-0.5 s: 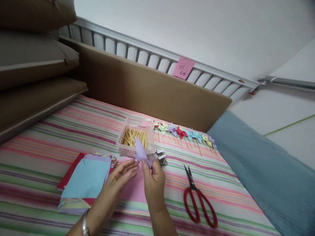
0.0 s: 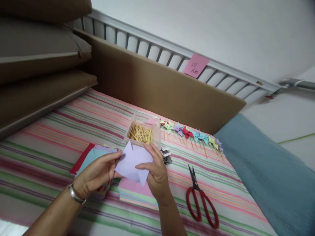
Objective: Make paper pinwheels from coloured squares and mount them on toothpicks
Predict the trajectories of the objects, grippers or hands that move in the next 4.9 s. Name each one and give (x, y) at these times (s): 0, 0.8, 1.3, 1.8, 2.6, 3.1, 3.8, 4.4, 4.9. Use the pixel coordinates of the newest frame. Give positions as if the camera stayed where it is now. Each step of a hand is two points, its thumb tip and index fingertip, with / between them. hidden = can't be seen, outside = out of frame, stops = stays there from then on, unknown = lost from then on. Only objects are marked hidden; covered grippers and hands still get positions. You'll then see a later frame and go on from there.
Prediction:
lavender paper square for a pinwheel: (134, 163) (122, 160) (120, 159) (126, 160) (127, 162) (132, 171) (138, 167) (136, 163) (134, 164)
left hand: (123, 154)/(127, 153) (124, 158)/(125, 157) (123, 157)/(125, 157) (130, 160)/(129, 159) (132, 163)/(132, 166) (130, 174)/(132, 175) (132, 160)/(135, 154) (137, 162)/(139, 162) (135, 163)/(135, 161)
right hand: (147, 165)/(136, 168) (137, 171)/(127, 170) (131, 172)/(124, 174) (130, 169)/(130, 171) (133, 165)/(133, 168) (138, 167)/(142, 152) (140, 171)/(143, 149) (139, 163)/(146, 146) (137, 163)/(144, 147)

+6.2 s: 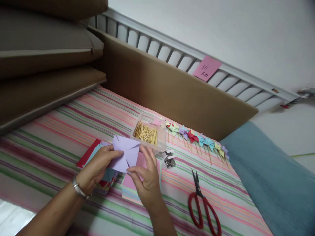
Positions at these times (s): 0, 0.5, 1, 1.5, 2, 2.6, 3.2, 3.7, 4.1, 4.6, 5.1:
lavender paper square for a pinwheel: (125, 154) (132, 159) (132, 160) (133, 160) (139, 174) (143, 167) (140, 164) (125, 151) (126, 153) (132, 160) (133, 163)
left hand: (127, 152)/(127, 153) (134, 161)/(136, 158) (136, 163)/(138, 159) (136, 164)/(138, 160) (136, 179)/(138, 181) (141, 165)/(141, 157) (141, 163)/(143, 162) (128, 150)/(125, 153) (128, 152)/(126, 152) (134, 160)/(135, 158) (136, 163)/(138, 160)
right hand: (133, 171)/(128, 172) (136, 166)/(133, 166) (137, 166)/(135, 167) (138, 166)/(136, 167) (142, 178)/(143, 152) (146, 168)/(150, 148) (143, 163)/(148, 149) (140, 166)/(135, 158) (137, 168)/(131, 167) (138, 165)/(135, 166) (138, 164)/(136, 167)

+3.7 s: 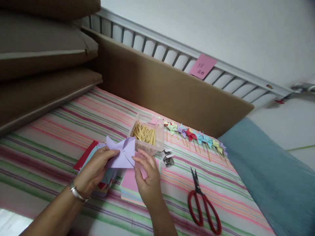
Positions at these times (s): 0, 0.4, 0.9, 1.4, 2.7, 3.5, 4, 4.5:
lavender paper square for a pinwheel: (122, 152) (123, 154) (129, 161) (130, 163) (137, 176) (138, 161) (133, 161) (124, 156)
left hand: (124, 151)/(122, 154) (125, 152)/(123, 153) (131, 160)/(133, 159) (134, 164)/(135, 161) (137, 177)/(138, 175) (140, 162)/(141, 159) (135, 160)/(136, 156) (126, 155)/(127, 154)
right hand: (138, 167)/(132, 158) (134, 168)/(129, 168) (135, 166)/(132, 167) (136, 165)/(134, 168) (140, 176)/(134, 158) (140, 161)/(146, 150) (137, 162)/(141, 151) (135, 165)/(136, 152)

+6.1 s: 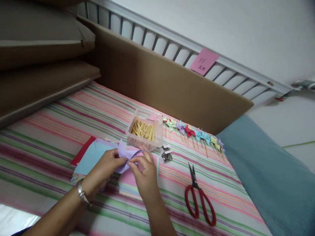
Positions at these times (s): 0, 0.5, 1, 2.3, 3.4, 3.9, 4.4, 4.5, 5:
small metal pin: hidden hidden hidden hidden hidden hidden hidden (165, 155) (147, 155)
left hand: (131, 158)/(133, 154) (131, 159)/(134, 153) (132, 161)/(134, 156) (134, 159)/(135, 157) (127, 153)/(121, 161) (130, 154)/(125, 159) (128, 154)/(124, 159) (127, 153)/(123, 160) (131, 157)/(131, 156)
right hand: (131, 162)/(129, 162) (134, 161)/(131, 162) (134, 161)/(132, 163) (134, 160)/(131, 156) (172, 158)/(168, 161) (163, 155)/(164, 158) (165, 155)/(163, 158) (167, 155)/(164, 158) (149, 155)/(148, 158)

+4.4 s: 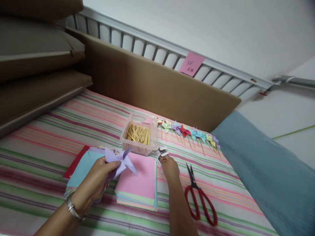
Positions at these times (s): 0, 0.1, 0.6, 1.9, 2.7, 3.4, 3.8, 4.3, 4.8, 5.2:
lavender paper square for a pinwheel: (121, 161) (121, 161) (123, 163) (125, 163) (125, 164) (126, 165) (126, 164) (126, 163) (126, 164) (128, 165)
small metal pin: hidden (162, 157) (142, 160) (126, 167) (127, 168) (127, 167) (127, 166) (128, 166) (128, 166) (131, 167)
left hand: (122, 161)/(118, 167) (122, 160)/(117, 167) (125, 164)/(126, 162) (129, 162)/(131, 159) (130, 164)/(132, 159) (129, 163)/(132, 158) (129, 163)/(131, 155) (129, 163)/(131, 158) (130, 164)/(132, 162) (132, 166)/(134, 161)
right hand: (162, 158)/(160, 161) (164, 158)/(161, 160) (144, 160)/(144, 163) (128, 167)/(125, 169) (130, 167)/(129, 167) (131, 166)/(128, 167) (131, 167)/(128, 169) (131, 168)/(128, 168) (132, 167)/(131, 168) (134, 166)/(134, 168)

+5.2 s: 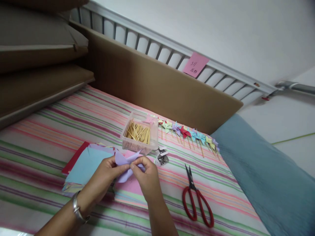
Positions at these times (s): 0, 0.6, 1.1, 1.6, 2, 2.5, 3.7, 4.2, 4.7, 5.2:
lavender paper square for a pinwheel: (128, 163) (128, 164) (128, 164) (128, 164) (128, 164) (129, 163) (110, 162) (106, 158) (110, 166) (127, 173)
wooden toothpick: hidden hidden hidden hidden hidden hidden hidden hidden (155, 146) (142, 160)
left hand: (132, 164)/(134, 160) (132, 165)/(134, 159) (133, 164)/(134, 158) (133, 165)/(134, 161) (132, 165)/(134, 158) (132, 165)/(136, 158) (111, 160)/(112, 159) (107, 157)/(109, 156) (116, 163)/(117, 165) (128, 171)/(127, 170)
right hand: (133, 164)/(133, 167) (133, 165)/(134, 168) (133, 165)/(134, 168) (133, 164)/(133, 167) (133, 165)/(132, 167) (134, 165)/(133, 166) (128, 123)/(130, 123) (128, 119)/(130, 120) (159, 136)/(156, 130) (143, 160)/(141, 160)

